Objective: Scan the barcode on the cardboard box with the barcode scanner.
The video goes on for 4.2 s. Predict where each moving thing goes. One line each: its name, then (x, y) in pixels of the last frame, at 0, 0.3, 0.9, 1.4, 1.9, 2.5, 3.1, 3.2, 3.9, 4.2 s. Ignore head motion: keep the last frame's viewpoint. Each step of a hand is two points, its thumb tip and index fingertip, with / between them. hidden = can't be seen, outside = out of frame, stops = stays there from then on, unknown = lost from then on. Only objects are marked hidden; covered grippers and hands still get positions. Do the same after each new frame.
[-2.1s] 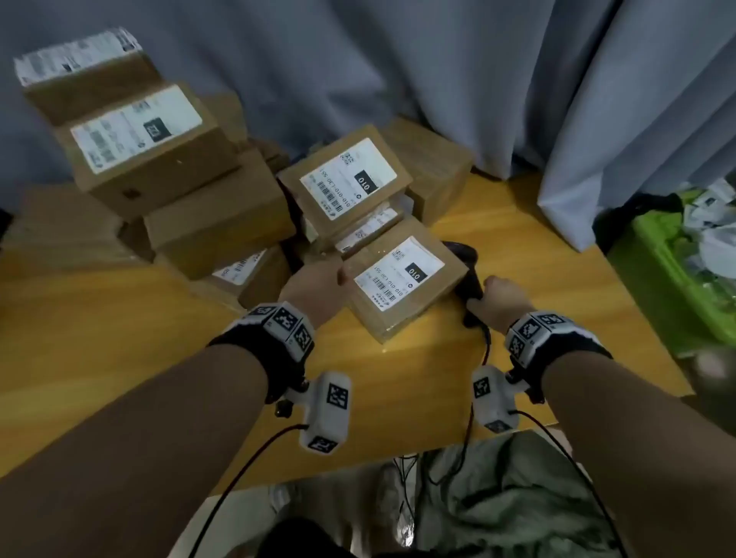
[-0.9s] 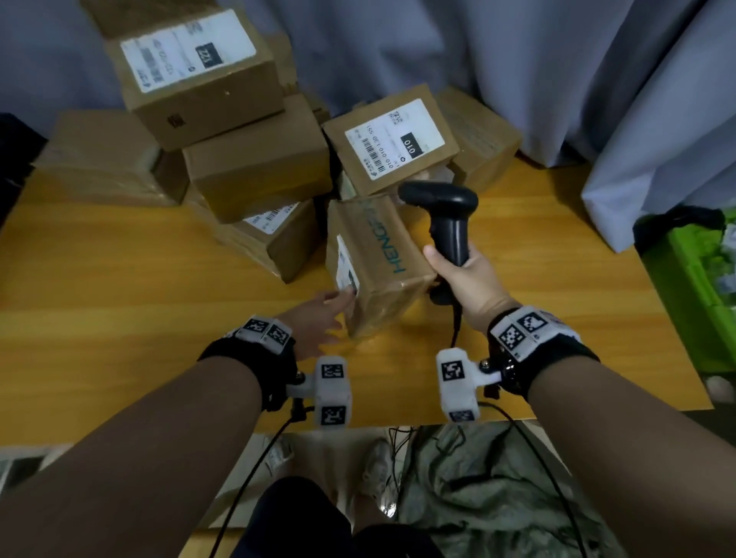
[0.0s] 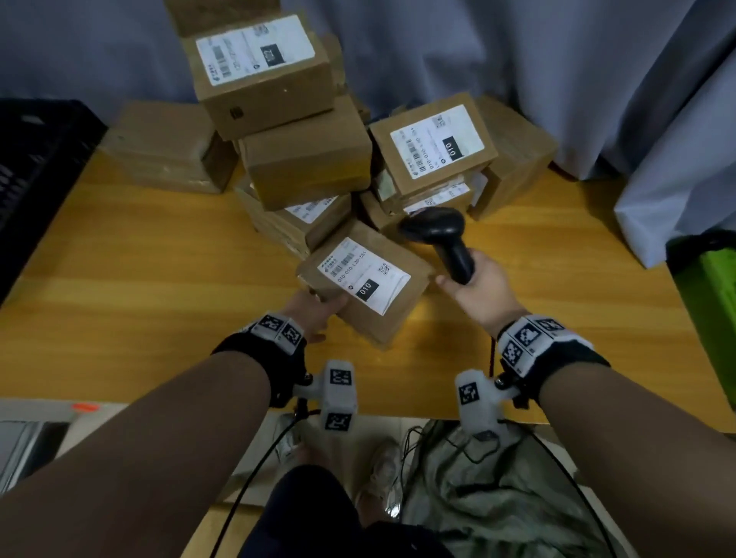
black handheld barcode scanner: (444, 239) (412, 263) (455, 203) outside outside outside outside outside outside outside
cardboard box labelled 010: (366, 281) (361, 296) (397, 215) (279, 8) outside outside outside outside outside outside
left hand: (346, 300)/(322, 300) (341, 311)/(327, 306) (384, 238)/(360, 212) (218, 8)/(210, 5) outside outside outside outside outside outside
right hand: (438, 273)/(450, 258) (408, 300)/(416, 279) (445, 248)/(455, 224) outside outside outside outside outside outside (108, 15)/outside

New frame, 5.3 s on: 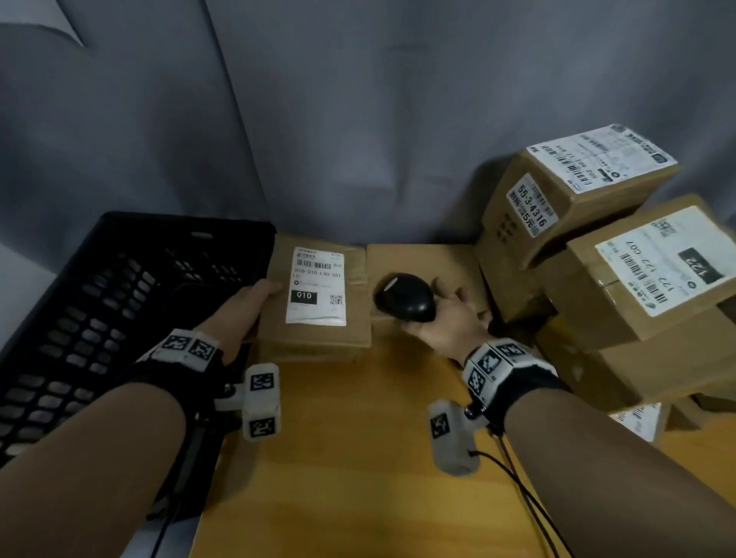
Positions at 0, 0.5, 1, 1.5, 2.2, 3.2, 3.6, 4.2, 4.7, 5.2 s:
black handheld barcode scanner: (409, 301) (414, 309) (471, 269) (542, 316) (643, 415) (631, 465) (600, 460) (560, 431) (634, 421) (609, 414)
cardboard box labelled 010: (316, 295) (311, 278) (301, 269) stops
flat cardboard box labelled 150: (423, 282) (423, 282) (419, 284) (446, 351) (483, 375) (534, 476) (536, 477) (523, 465) (528, 473) (528, 473)
left hand: (283, 281)/(290, 292) (337, 313)/(347, 281) (410, 280)/(391, 231) (423, 360)/(387, 315) (379, 371)/(361, 350) (440, 423)/(409, 397) (440, 436)/(422, 422) (451, 421)/(421, 416) (414, 382)/(392, 354) (383, 384)/(362, 352)
right hand: (401, 322)/(411, 299) (411, 330)/(416, 309) (463, 289)/(472, 277) (527, 323)/(531, 320) (603, 426)/(613, 425) (599, 459)/(591, 453) (571, 460)/(572, 438) (542, 451)/(553, 421) (590, 424)/(608, 437) (563, 414)/(589, 435)

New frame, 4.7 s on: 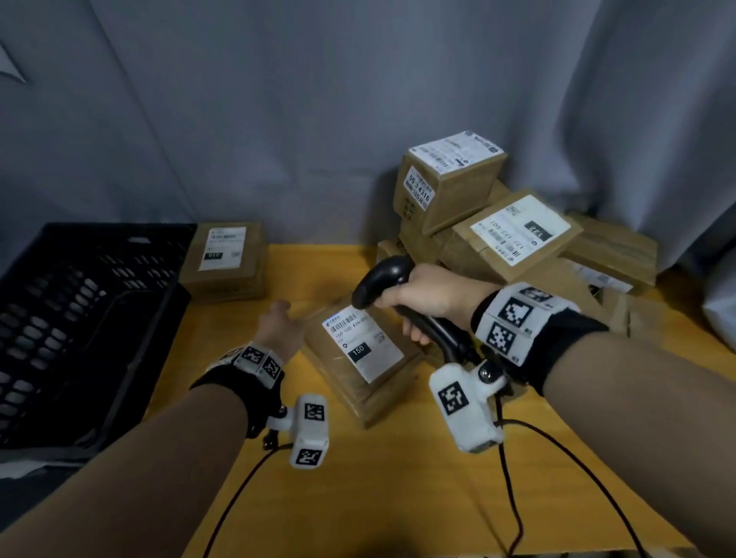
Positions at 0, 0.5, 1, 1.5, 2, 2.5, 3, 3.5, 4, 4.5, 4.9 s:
black handheld barcode scanner: (405, 299) (389, 296) (398, 298) (363, 327) (321, 271) (369, 237) (591, 199) (664, 239) (717, 167) (688, 169) (685, 179)
flat cardboard box labelled 150: (362, 354) (362, 354) (362, 354) (331, 295) (280, 240) (279, 218) (393, 240) stops
cardboard box labelled 122: (514, 239) (514, 239) (514, 239) (514, 239) (514, 239) (514, 239) (514, 239) (490, 239) (501, 220) (522, 193) (540, 169)
left hand: (298, 320)/(285, 305) (268, 317)/(256, 300) (314, 335)/(304, 338) (338, 347)/(312, 313) (261, 274)/(265, 258) (318, 247)/(319, 242) (493, 237)/(443, 265) (513, 229)/(458, 259) (519, 186)/(495, 191) (582, 100)/(529, 96) (584, 172)/(560, 177)
right hand: (377, 303)/(394, 314) (362, 300)/(380, 312) (374, 308)/(382, 294) (350, 342)/(349, 338) (302, 277)/(306, 270) (350, 242)/(359, 235) (561, 200)/(559, 206) (632, 238)/(639, 242) (678, 153)/(677, 167) (646, 183)/(613, 162) (656, 150)/(627, 164)

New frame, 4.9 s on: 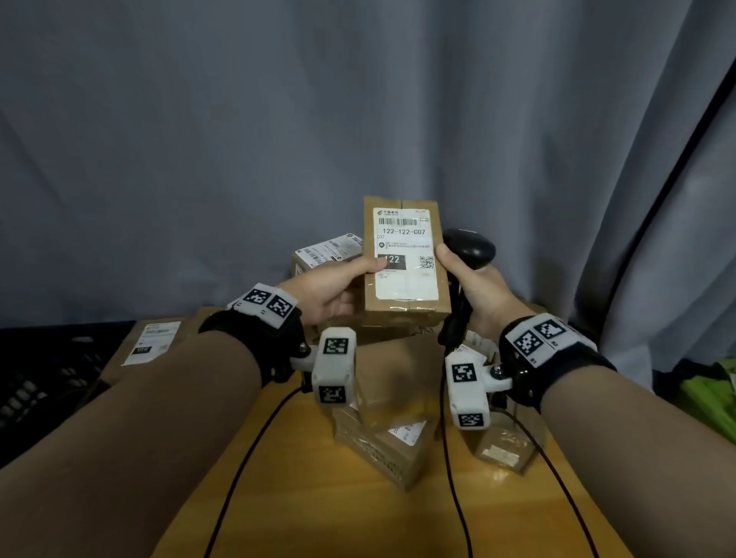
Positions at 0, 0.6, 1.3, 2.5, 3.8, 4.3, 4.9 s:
black handheld barcode scanner: (465, 267) (458, 223) (453, 237) (400, 266) (220, 344) (233, 332) (377, 300)
cardboard box labelled 122: (404, 260) (368, 241) (368, 255) (315, 249) (149, 322) stops
left hand: (387, 267)/(385, 270) (368, 259)/(357, 252) (366, 269)/(352, 268) (290, 256)/(298, 262) (146, 350)/(136, 329) (182, 325)/(180, 319) (334, 246)/(309, 255)
right hand: (432, 249)/(431, 258) (422, 229)/(421, 227) (418, 242)/(427, 250) (369, 269)/(372, 259) (198, 349)/(202, 347) (211, 340)/(217, 334) (355, 302)/(359, 301)

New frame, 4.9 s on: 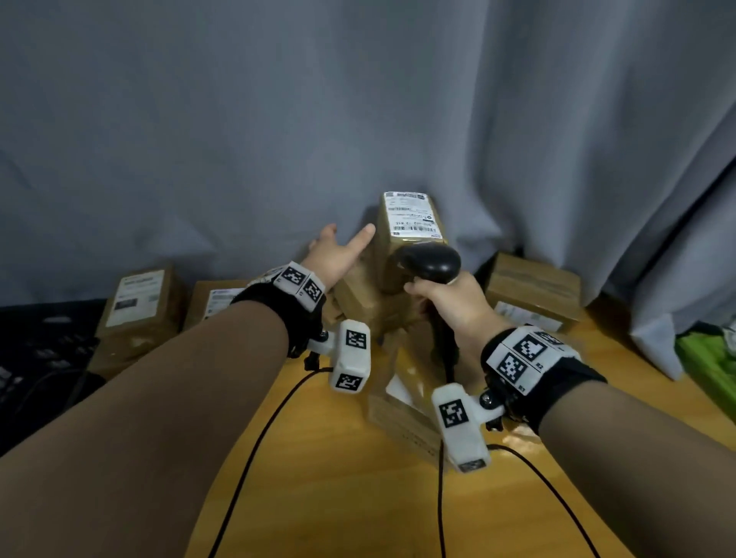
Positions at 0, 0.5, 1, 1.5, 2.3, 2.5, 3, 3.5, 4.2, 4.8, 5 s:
black handheld barcode scanner: (434, 282) (471, 249) (475, 246) (491, 247) (470, 260) (467, 266) (483, 245) (496, 244) (483, 195) (477, 201) (474, 203)
cardboard box with 55-3-4316 sticker: (409, 232) (399, 242) (395, 218) (390, 236) (380, 272) (380, 273) (395, 226) (381, 244) (351, 230) stops
left hand: (378, 216)/(337, 224) (397, 222)/(401, 251) (397, 214)/(386, 218) (394, 188)/(370, 211) (424, 246)/(399, 227) (433, 245)/(406, 228) (452, 231)/(380, 226) (403, 271)/(396, 260) (390, 254)/(326, 233) (389, 258)/(326, 239) (388, 260)/(328, 240)
right hand: (407, 285)/(411, 283) (446, 234)/(446, 239) (448, 230)/(448, 229) (459, 233)/(452, 234) (440, 304)/(441, 250) (432, 311)/(439, 254) (447, 236)/(459, 221) (462, 217)/(463, 242) (453, 140)/(458, 203) (445, 152)/(453, 215) (441, 153)/(452, 216)

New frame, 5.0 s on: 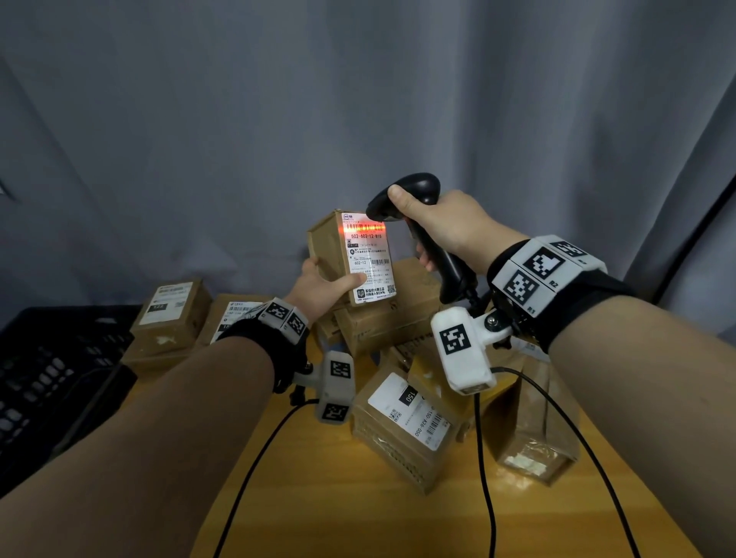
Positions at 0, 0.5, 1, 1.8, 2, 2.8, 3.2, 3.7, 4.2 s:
black handheld barcode scanner: (421, 225) (392, 206) (379, 198) (387, 194) (398, 194) (423, 256) (432, 246) (445, 215) (426, 203)
cardboard box with 55-3-4316 sticker: (352, 257) (337, 234) (327, 238) (328, 238) (328, 239) (344, 233) (350, 239) (354, 243) (344, 248)
left hand: (364, 276)/(319, 258) (350, 251)/(304, 235) (337, 254)/(295, 240) (339, 253)/(298, 239) (338, 257)/(297, 242) (364, 259)/(314, 221) (366, 265)/(315, 228) (363, 262)/(320, 249) (355, 263)/(313, 259)
right hand: (388, 185)/(407, 237) (360, 166)/(381, 222) (342, 159)/(366, 210) (350, 153)/(373, 204) (368, 152)/(386, 205) (400, 259)/(404, 272) (408, 250)/(409, 263) (419, 221)/(429, 230) (393, 205)/(403, 215)

